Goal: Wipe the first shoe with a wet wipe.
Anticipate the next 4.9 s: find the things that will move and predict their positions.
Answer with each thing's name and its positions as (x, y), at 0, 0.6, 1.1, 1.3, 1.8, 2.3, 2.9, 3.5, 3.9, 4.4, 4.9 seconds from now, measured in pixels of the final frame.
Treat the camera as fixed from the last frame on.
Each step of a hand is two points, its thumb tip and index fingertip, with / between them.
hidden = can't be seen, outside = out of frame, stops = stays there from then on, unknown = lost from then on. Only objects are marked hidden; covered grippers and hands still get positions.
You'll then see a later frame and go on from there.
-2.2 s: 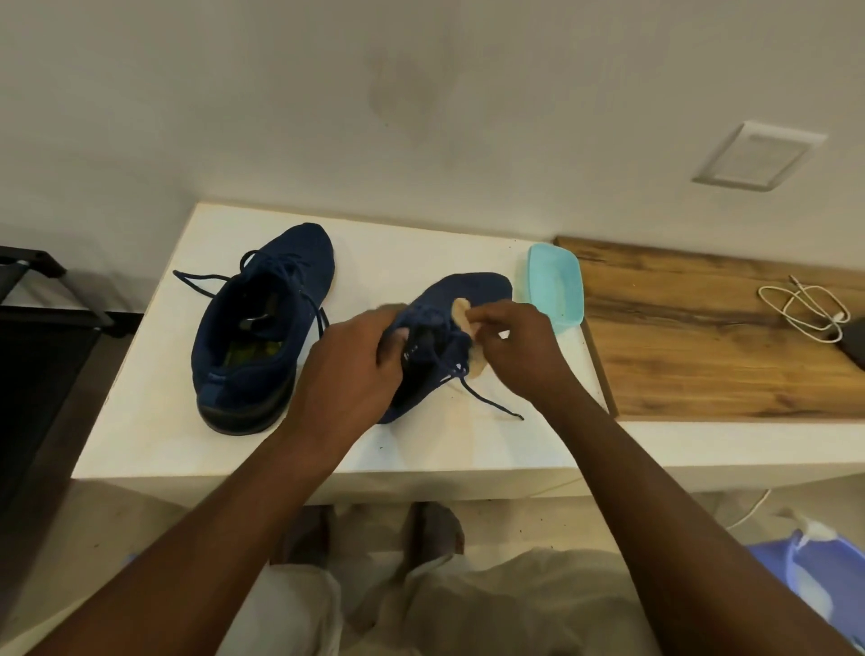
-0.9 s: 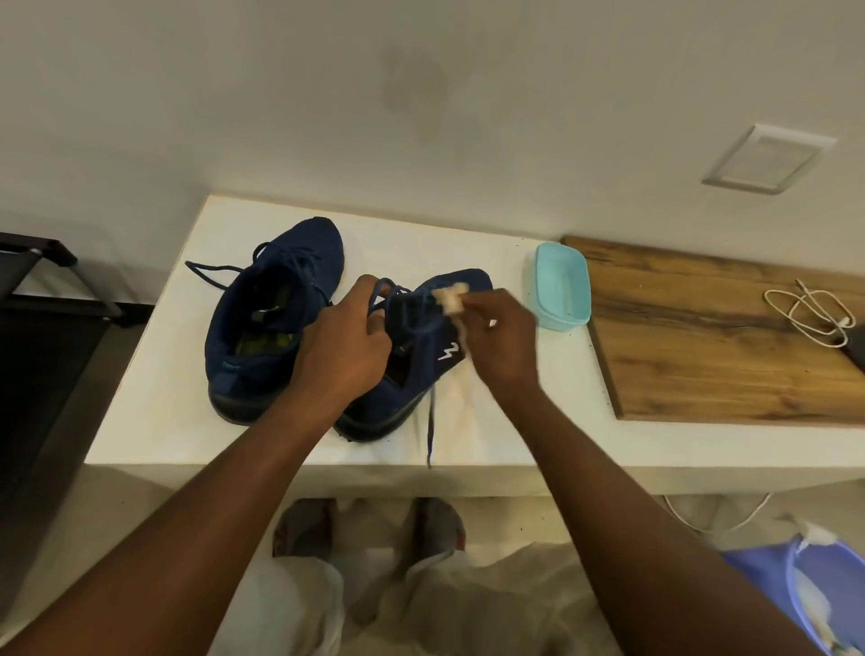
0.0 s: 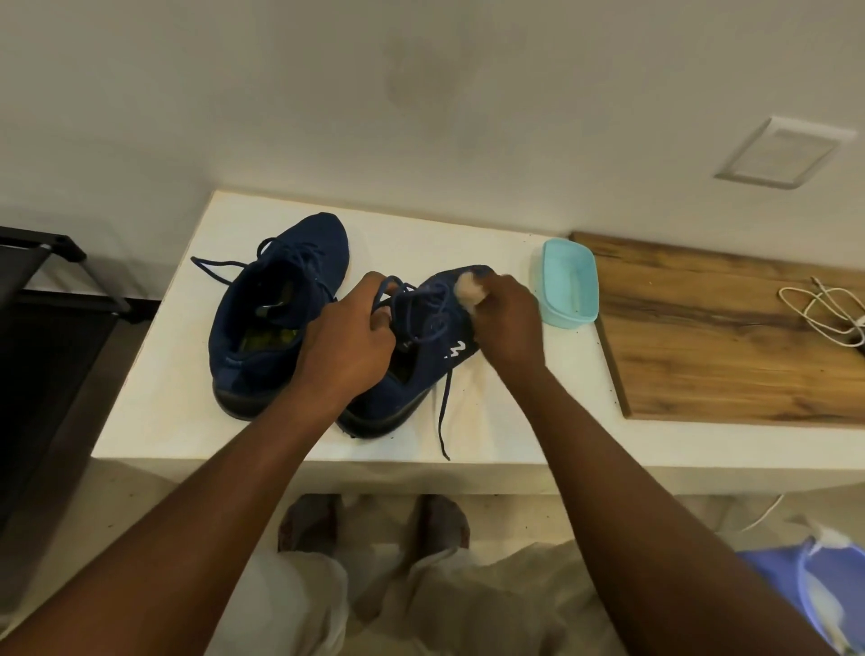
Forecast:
navy blue sneaker: (416, 349) (417, 346) (427, 355) (426, 355) (419, 356) (445, 348) (431, 341) (433, 316) (438, 322) (435, 315) (439, 285)
crumpled wet wipe: (469, 289) (463, 300) (511, 293) (471, 308) (474, 296) (495, 311) (478, 337) (406, 376) (480, 299) (446, 323) (452, 266)
left hand: (382, 306)/(394, 289) (385, 304)/(403, 293) (391, 309)/(416, 297) (389, 308)/(415, 296) (391, 307)/(415, 295) (449, 356)/(431, 330) (427, 385)/(419, 377) (420, 329)/(427, 316) (429, 327)/(431, 315) (438, 332)/(436, 315) (411, 263)/(441, 272)
right hand: (481, 298)/(474, 288) (478, 318)/(470, 325) (523, 295)/(521, 289) (479, 310)/(471, 314) (490, 298)/(483, 299) (504, 315)/(499, 311) (483, 346)/(479, 336) (424, 390)/(401, 379) (495, 299)/(490, 290) (465, 324)/(451, 328) (490, 283)/(485, 262)

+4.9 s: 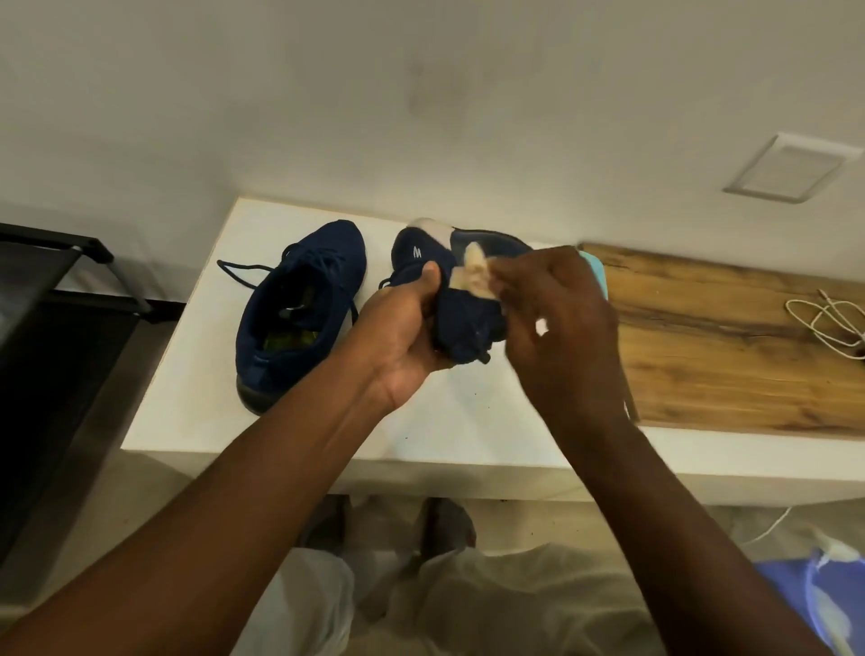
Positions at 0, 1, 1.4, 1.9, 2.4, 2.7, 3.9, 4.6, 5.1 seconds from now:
navy blue sneaker: (457, 291) (512, 279) (503, 262) (527, 235) (535, 212) (542, 207) (580, 222) (472, 304) (470, 310)
crumpled wet wipe: (473, 273) (555, 237) (579, 249) (444, 260) (531, 241) (480, 257) (514, 232) (512, 293) (525, 206)
left hand: (432, 270)/(459, 278) (511, 226)/(528, 245) (482, 213)/(493, 231) (458, 220)/(520, 254) (517, 239)/(550, 228) (512, 290)/(542, 248) (536, 324)/(570, 287) (502, 224)/(496, 220) (474, 206)/(486, 219)
right hand: (509, 289)/(504, 270) (572, 292)/(563, 249) (574, 292)/(575, 269) (453, 330)/(442, 294) (553, 275)/(544, 256) (519, 296)/(504, 259) (526, 324)/(491, 292) (508, 314)/(500, 292) (544, 244)/(534, 217)

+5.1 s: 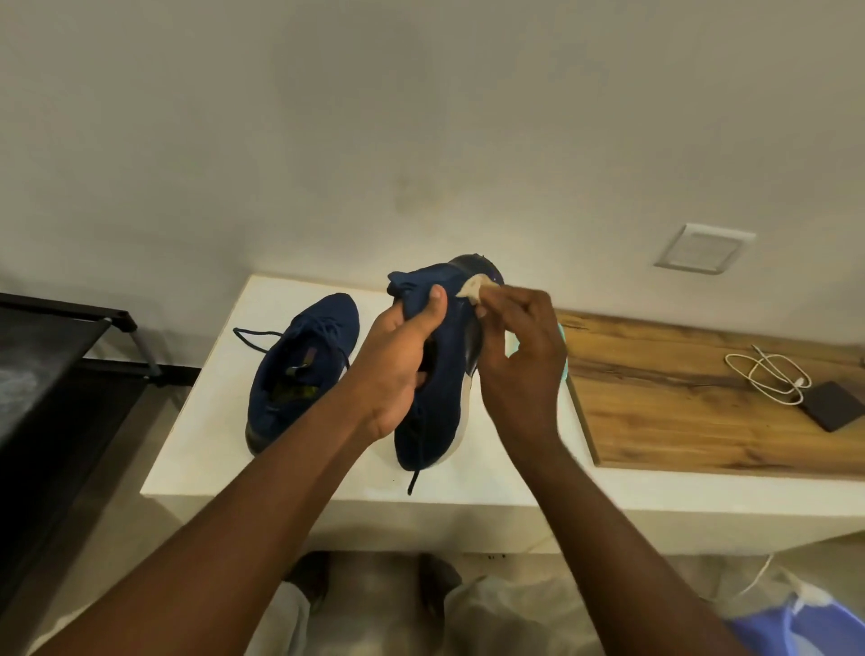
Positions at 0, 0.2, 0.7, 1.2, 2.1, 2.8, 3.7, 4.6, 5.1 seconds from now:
navy blue sneaker: (441, 363) (427, 373) (439, 384) (421, 387) (433, 391) (438, 404) (449, 405) (433, 400) (437, 390)
crumpled wet wipe: (476, 287) (446, 347) (443, 336) (426, 375) (456, 361) (461, 393) (462, 375) (452, 413) (467, 385)
left hand: (439, 287)/(451, 294) (390, 289)/(422, 306) (407, 298)/(443, 322) (394, 306)/(423, 325) (396, 315)/(425, 331) (434, 333)/(428, 334) (434, 340)/(433, 333) (445, 373)/(435, 359) (456, 367)/(466, 371)
right hand: (491, 313)/(483, 294) (460, 367)/(450, 351) (461, 342)/(449, 331) (447, 380)/(429, 370) (470, 363)/(460, 356) (477, 404)/(470, 403) (474, 372)/(464, 372) (464, 412)/(453, 400) (481, 380)/(471, 375)

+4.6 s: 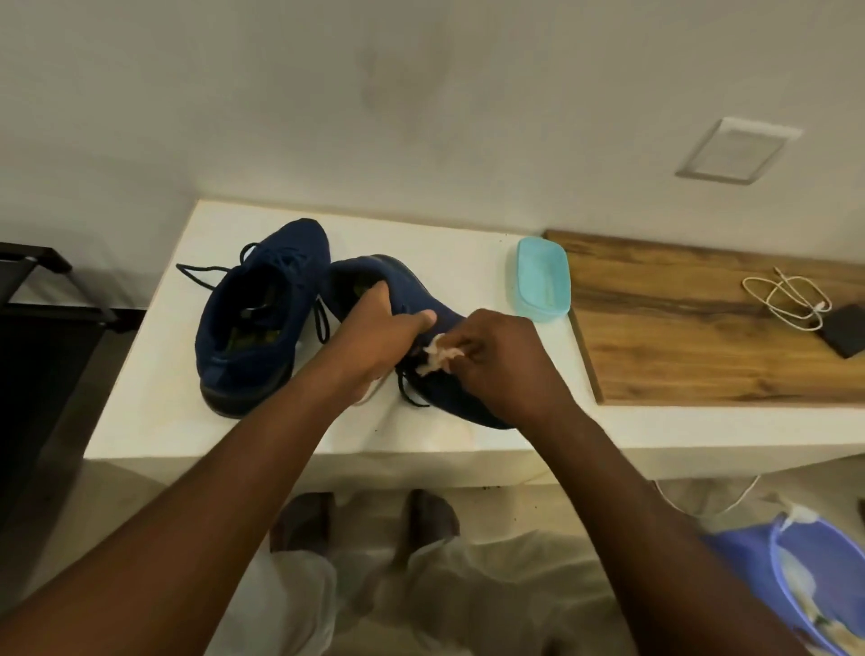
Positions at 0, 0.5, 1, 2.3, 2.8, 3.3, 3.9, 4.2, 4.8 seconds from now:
navy blue sneaker: (416, 341) (420, 330) (453, 349) (433, 340) (461, 299) (455, 302) (430, 330) (427, 332) (434, 337)
crumpled wet wipe: (438, 356) (455, 323) (488, 331) (472, 299) (434, 295) (443, 303) (490, 327) (469, 341) (504, 309)
left hand: (430, 308)/(417, 293) (442, 301)/(454, 306) (455, 305)/(482, 322) (447, 305)/(452, 326) (425, 303)/(450, 298) (416, 277)/(451, 291) (449, 343)/(437, 277) (436, 333)/(433, 284) (438, 349)/(438, 294)
right hand: (452, 354)/(439, 340) (472, 316)/(460, 310) (506, 337)/(491, 322) (477, 307)/(473, 300) (452, 311)/(429, 300) (461, 321)/(441, 305) (488, 318)/(491, 312) (476, 351)/(468, 338) (515, 318)/(501, 317)

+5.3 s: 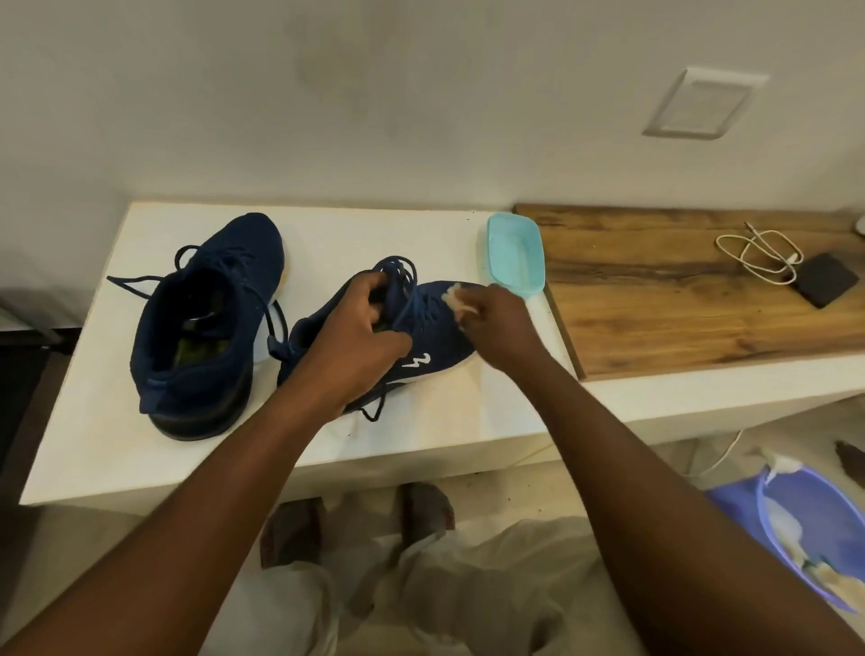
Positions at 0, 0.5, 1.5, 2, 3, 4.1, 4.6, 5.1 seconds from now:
navy blue sneaker: (399, 331) (394, 335) (379, 311) (370, 309) (350, 316) (344, 307) (347, 309) (343, 329)
crumpled wet wipe: (457, 300) (439, 332) (355, 310) (337, 328) (410, 266) (324, 363) (320, 346) (356, 300)
left hand: (407, 343)/(398, 278) (411, 337)/(409, 325) (353, 288)/(366, 288) (332, 281)/(341, 283) (306, 262)/(326, 283) (295, 264)/(318, 269) (303, 262)/(325, 267) (346, 265)/(337, 268)
right hand: (464, 308)/(456, 306) (450, 334)/(442, 335) (376, 332)/(353, 321) (369, 348)/(341, 338) (432, 275)/(419, 266) (350, 372)/(317, 359) (345, 349)/(320, 342) (367, 296)/(345, 284)

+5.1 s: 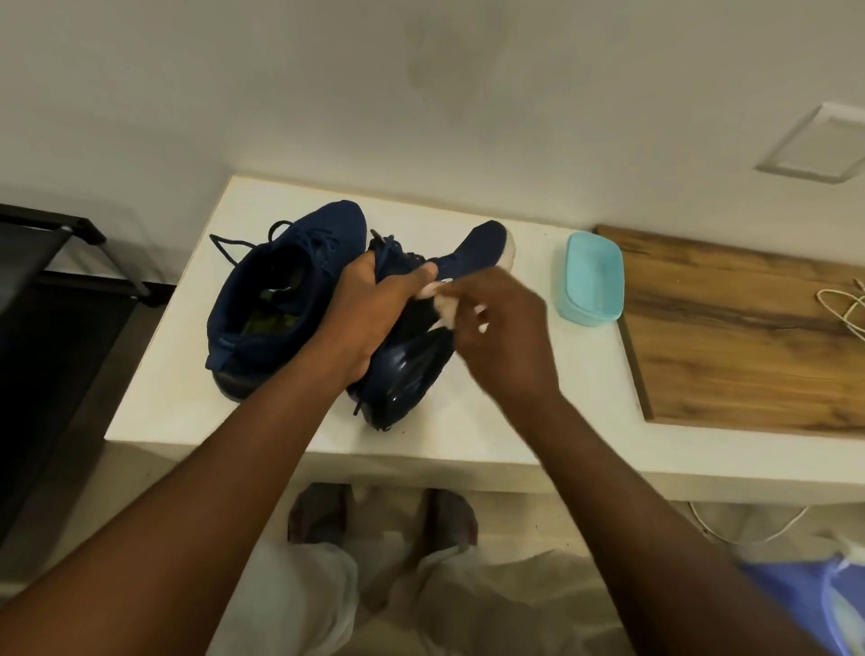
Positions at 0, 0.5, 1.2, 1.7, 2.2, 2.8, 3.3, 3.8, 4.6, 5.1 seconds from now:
navy blue sneaker: (419, 327) (418, 338) (426, 344) (434, 348) (429, 345) (421, 348) (422, 347) (418, 346) (420, 347) (435, 343)
crumpled wet wipe: (441, 302) (447, 292) (513, 267) (534, 274) (525, 271) (523, 289) (532, 273) (493, 298) (430, 352) (432, 374)
left hand: (434, 265)/(422, 266) (446, 290)/(421, 275) (454, 310)/(434, 289) (466, 317)/(444, 291) (458, 314)/(439, 290) (454, 320)/(437, 296) (456, 318)/(437, 293) (448, 313)/(430, 295) (443, 306)/(421, 293) (452, 304)/(438, 289)
right hand: (452, 299)/(434, 285) (440, 314)/(434, 301) (530, 268)/(522, 261) (538, 279)/(525, 274) (527, 282)/(514, 275) (527, 272)/(524, 270) (542, 262)/(537, 258) (501, 289)/(492, 284) (451, 353)/(432, 349) (443, 381)/(431, 375)

